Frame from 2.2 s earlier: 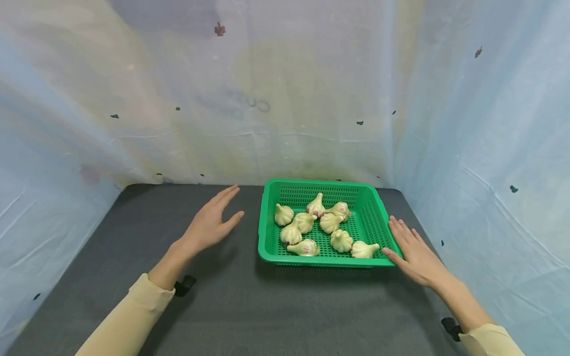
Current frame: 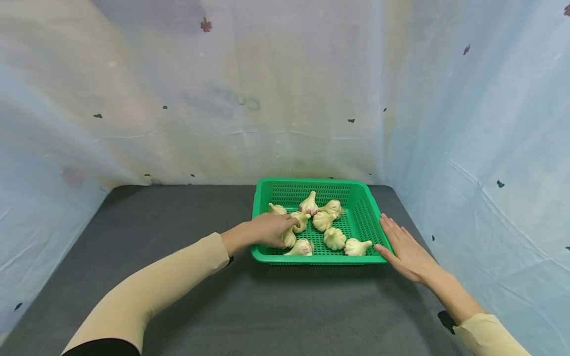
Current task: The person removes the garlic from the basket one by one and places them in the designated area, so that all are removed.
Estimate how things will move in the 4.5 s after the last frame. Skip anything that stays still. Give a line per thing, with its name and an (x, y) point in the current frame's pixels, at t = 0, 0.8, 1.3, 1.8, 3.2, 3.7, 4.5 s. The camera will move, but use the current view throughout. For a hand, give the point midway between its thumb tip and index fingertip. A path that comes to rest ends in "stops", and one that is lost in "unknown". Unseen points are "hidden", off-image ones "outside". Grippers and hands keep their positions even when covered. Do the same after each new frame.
white garlic bulb: (288, 237) (291, 230) (290, 221) (280, 204) (176, 200) (143, 206) (124, 208)
left hand: (289, 237) (293, 230) (292, 219) (278, 201) (170, 196) (139, 200) (117, 203)

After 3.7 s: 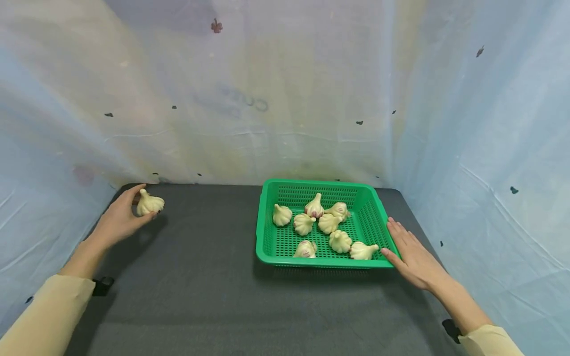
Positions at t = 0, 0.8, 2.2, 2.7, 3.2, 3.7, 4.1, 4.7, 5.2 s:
white garlic bulb: (150, 204) (131, 205) stops
left hand: (146, 198) (125, 201) (123, 204) (120, 195) (155, 181) (214, 188) (249, 196) (290, 213) (301, 222)

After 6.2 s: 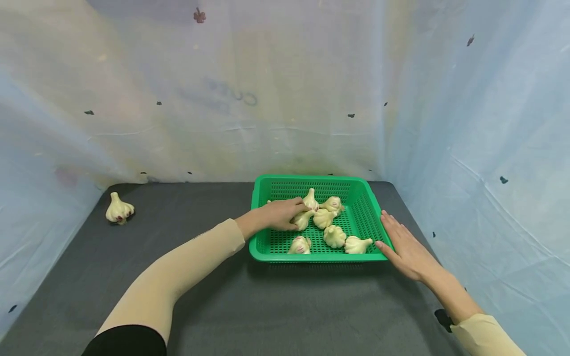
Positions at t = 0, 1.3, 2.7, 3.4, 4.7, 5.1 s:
white garlic bulb: (302, 220) (306, 214) (237, 187) (181, 191) (146, 207) (146, 206)
left hand: (302, 220) (303, 216) (231, 189) (175, 192) (141, 207) (140, 206)

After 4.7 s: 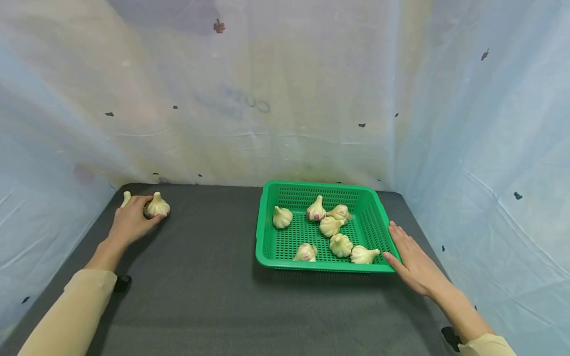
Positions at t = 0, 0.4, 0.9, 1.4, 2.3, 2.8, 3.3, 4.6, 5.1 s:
left hand: (152, 206) (151, 205) (151, 205) (151, 205) (184, 194) (228, 197) (273, 218) (307, 259) (304, 249)

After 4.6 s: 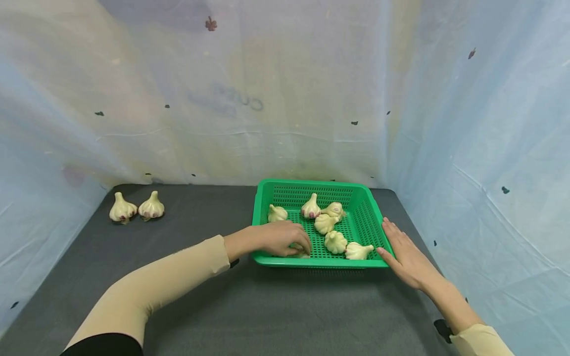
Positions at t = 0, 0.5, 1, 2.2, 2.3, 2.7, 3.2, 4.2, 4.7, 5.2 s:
white garlic bulb: (300, 249) (298, 246) (298, 242) (301, 226) (300, 223) (291, 212) (271, 200) (222, 194) (201, 197) (182, 202)
left hand: (303, 256) (300, 247) (299, 245) (299, 228) (299, 225) (292, 213) (268, 201) (219, 193) (197, 196) (180, 200)

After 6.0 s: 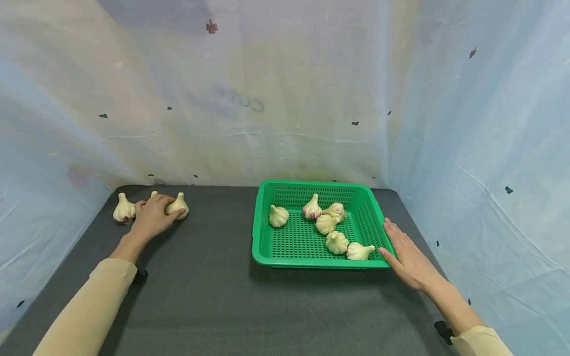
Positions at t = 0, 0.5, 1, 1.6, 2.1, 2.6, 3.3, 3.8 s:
left hand: (175, 205) (175, 205) (174, 191) (215, 183) (266, 203) (285, 219) stops

